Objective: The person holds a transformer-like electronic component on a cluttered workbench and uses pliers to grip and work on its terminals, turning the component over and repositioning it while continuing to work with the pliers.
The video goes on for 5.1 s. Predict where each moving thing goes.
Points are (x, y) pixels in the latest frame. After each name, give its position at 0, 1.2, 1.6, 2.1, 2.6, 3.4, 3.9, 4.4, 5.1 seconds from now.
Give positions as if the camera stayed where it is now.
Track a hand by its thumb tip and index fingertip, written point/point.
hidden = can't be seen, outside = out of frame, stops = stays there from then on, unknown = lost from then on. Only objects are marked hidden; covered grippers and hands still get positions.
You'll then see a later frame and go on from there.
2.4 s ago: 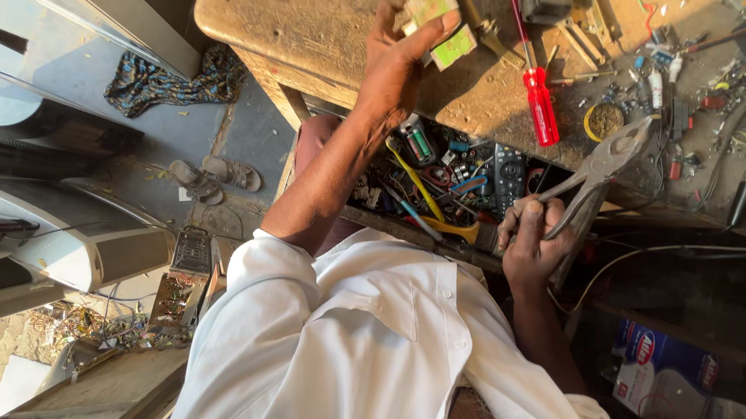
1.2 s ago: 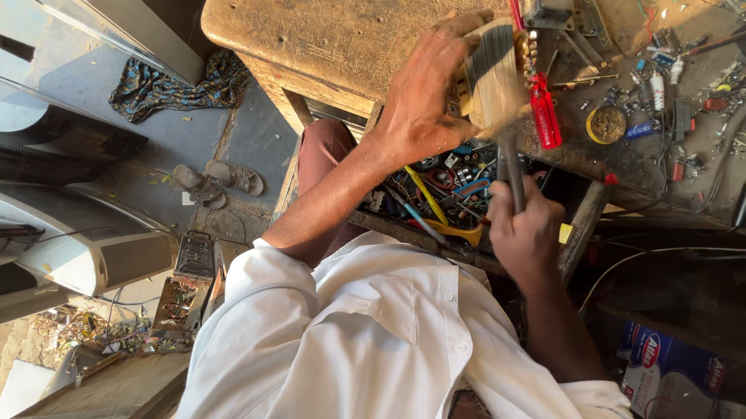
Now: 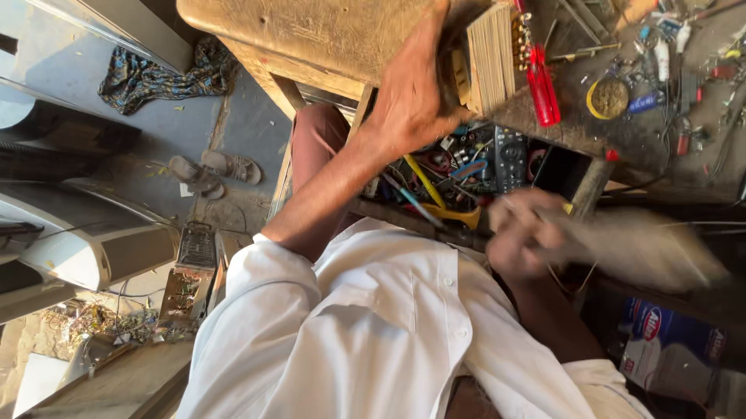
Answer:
laminated transformer with green label: (488, 61) (484, 64) (484, 66) (484, 71) (476, 74) (475, 80) (468, 78) (471, 86) (465, 95)
steel pliers: (624, 244) (662, 250) (503, 136) (627, 226) (569, 154) (555, 170) (657, 238) (530, 117) (615, 143)
left hand: (465, 109)/(436, 0) (478, 112)/outside (470, 115)/(427, 3) (477, 114)/(434, 1) (468, 121)/(434, 5) (460, 124)/(450, 17) (461, 122)/(440, 7) (444, 128)/(448, 24) (441, 142)/(454, 38)
right hand: (508, 195)/(501, 206) (522, 197)/(513, 199) (506, 197)/(500, 202) (510, 194)/(500, 205) (525, 202)/(517, 204) (532, 204)/(528, 206) (533, 202)/(527, 201) (513, 189)/(510, 198) (531, 188)/(521, 202)

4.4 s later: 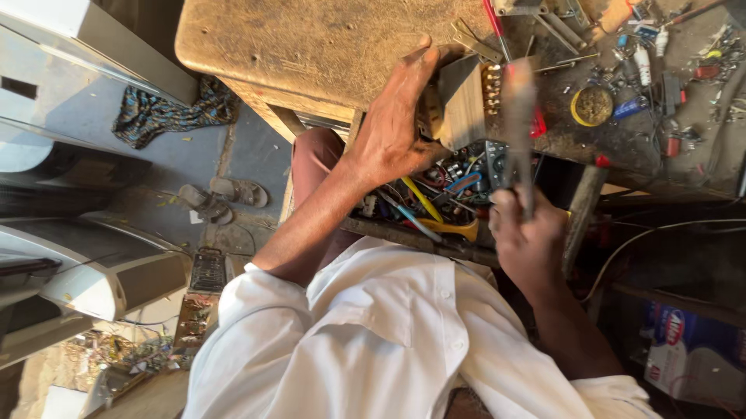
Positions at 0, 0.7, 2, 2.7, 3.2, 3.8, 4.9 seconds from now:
laminated transformer with green label: (459, 102) (454, 111) (423, 23) (432, 25) (444, 31) stops
steel pliers: (520, 128) (607, 148) (584, 159) (539, 158) (496, 139) (488, 125) (486, 118)
left hand: (437, 143)/(430, 47) (436, 157)/(437, 59) (442, 20)/outside (443, 77)/outside (438, 84)/outside (455, 93)/outside (450, 89)/outside
right hand: (509, 198)/(508, 207) (528, 197)/(519, 211) (523, 208)/(522, 206) (512, 209)/(501, 199) (496, 202)/(492, 171) (509, 181)/(495, 159) (518, 164)/(491, 158)

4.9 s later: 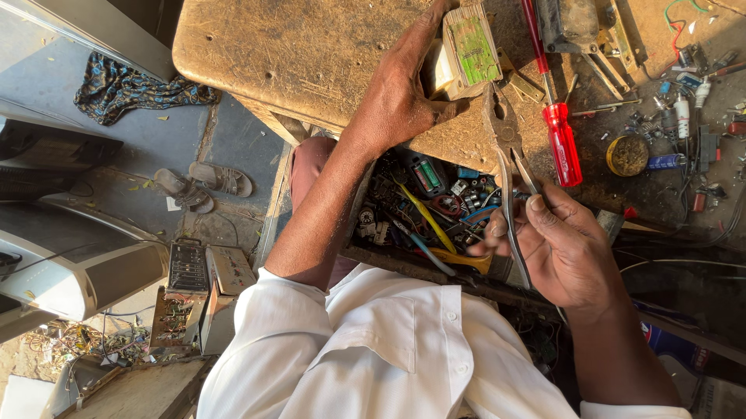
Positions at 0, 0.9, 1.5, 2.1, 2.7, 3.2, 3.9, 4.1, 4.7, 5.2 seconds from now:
laminated transformer with green label: (469, 51) (469, 63) (469, 56) (469, 65) (458, 77) (465, 64) (469, 52) (473, 46) (460, 39) (460, 57)
steel pliers: (507, 145) (500, 161) (497, 184) (490, 210) (486, 210) (485, 197) (487, 202) (498, 200) (552, 196) (533, 94)
thin metal lamination strip: hidden hidden (476, 119) (468, 133) (466, 133) (464, 131) (467, 130) (475, 125) (555, 110) hidden
left hand: (468, 106)/(450, 0) (468, 113)/(476, 17) (467, 103)/(457, 21) (458, 101)/(454, 47) (453, 101)/(427, 88) (464, 102)/(454, 33) (477, 90)/(455, 15) (480, 76)/(456, 22) (465, 60)/(446, 9) (467, 113)/(447, 4)
right hand: (538, 198)/(508, 186) (525, 199)/(491, 216) (525, 225)/(490, 238) (516, 243)/(486, 248) (513, 252)/(475, 230) (506, 234)/(476, 231) (504, 239)/(480, 233) (515, 233)/(479, 234) (557, 241)/(529, 222) (548, 137)/(522, 127)

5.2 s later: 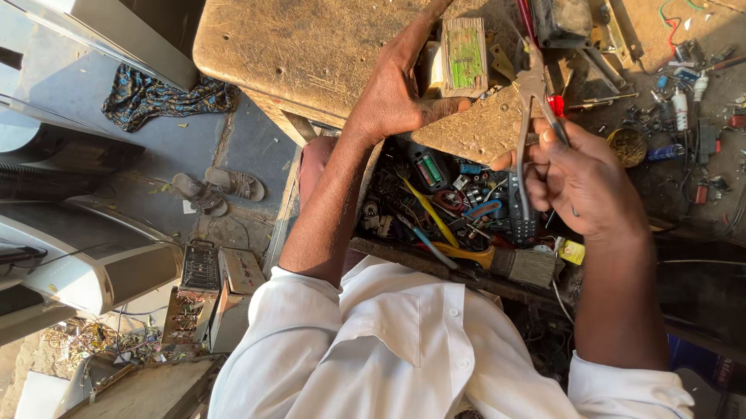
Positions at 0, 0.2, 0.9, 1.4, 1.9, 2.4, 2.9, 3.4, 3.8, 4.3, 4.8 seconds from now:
laminated transformer with green label: (462, 58) (462, 60) (463, 72) (461, 83) (465, 109) (459, 99) (483, 43) (480, 83) (494, 78) stops
steel pliers: (534, 93) (540, 89) (535, 141) (528, 163) (549, 153) (538, 160) (571, 163) (579, 164) (588, 141) (573, 133) (624, 149)
left hand: (470, 113)/(449, 8) (471, 114)/(456, 13) (471, 120)/(457, 31) (471, 134)/(459, 36) (483, 164)/(470, 86) (482, 151)/(447, 56) (490, 83)/outside (473, 129)/(481, 36) (481, 117)/(499, 36) (480, 118)/(500, 40) (479, 125)/(505, 47)
right hand: (549, 135)/(524, 126) (566, 131)/(532, 119) (534, 202)/(527, 185) (515, 226)/(523, 184) (533, 215)/(531, 182) (533, 222)/(525, 190) (556, 223)/(553, 193) (565, 217)/(602, 172) (587, 184)/(606, 145) (578, 193)/(591, 146) (588, 208)/(630, 176)

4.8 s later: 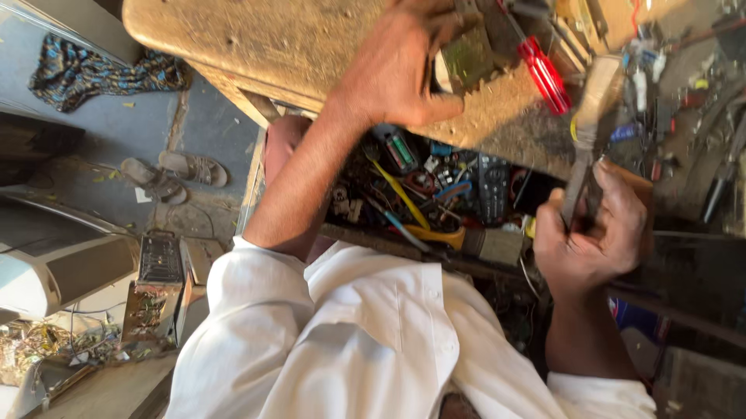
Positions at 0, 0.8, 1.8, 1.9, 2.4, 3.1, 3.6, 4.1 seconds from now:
laminated transformer with green label: (465, 56) (413, 48) (391, 82) (393, 86) (425, 56) (425, 56) (435, 54) (441, 55)
steel pliers: (589, 128) (525, 129) (525, 135) (534, 127) (551, 126) (531, 157) (518, 77) (504, 73)
left hand: (449, 104)/(475, 21) (425, 86)/(433, 8) (405, 126)/(362, 69) (413, 129)/(373, 78) (471, 150)/(430, 72) (526, 171)/(511, 123) (463, 112)/(422, 14) (458, 118)/(424, 27)
right hand: (555, 187)/(594, 155) (512, 189)/(508, 177) (512, 193)/(510, 173) (526, 192)/(520, 165) (596, 199)/(575, 170) (669, 187)/(651, 112) (720, 76)/(637, 17) (723, 69)/(603, 38)

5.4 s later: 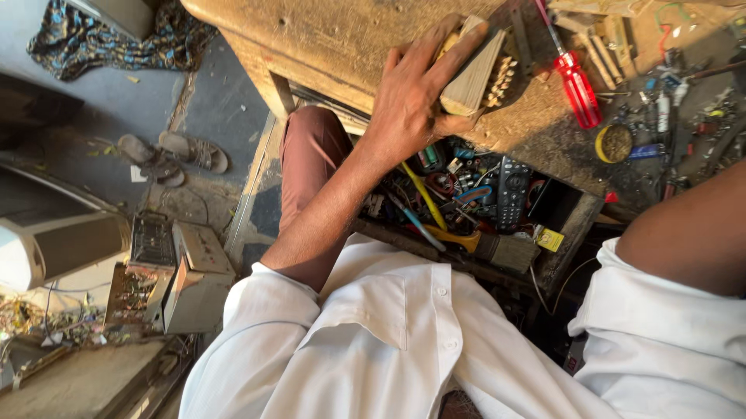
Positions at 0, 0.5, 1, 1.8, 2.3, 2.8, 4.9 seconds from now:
laminated transformer with green label: (473, 68) (458, 66) (451, 66) (455, 75) stops
steel pliers: hidden hidden (672, 80) hidden hidden hidden (642, 142)
thin metal lamination strip: hidden hidden (542, 107) (522, 95) (533, 80) hidden hidden
left hand: (485, 128)/(473, 30) (475, 130)/(457, 25) (457, 138)/(441, 22) (404, 55)/outside (414, 51)/(415, 7) (417, 54)/(419, 11) (443, 140)/(450, 16)

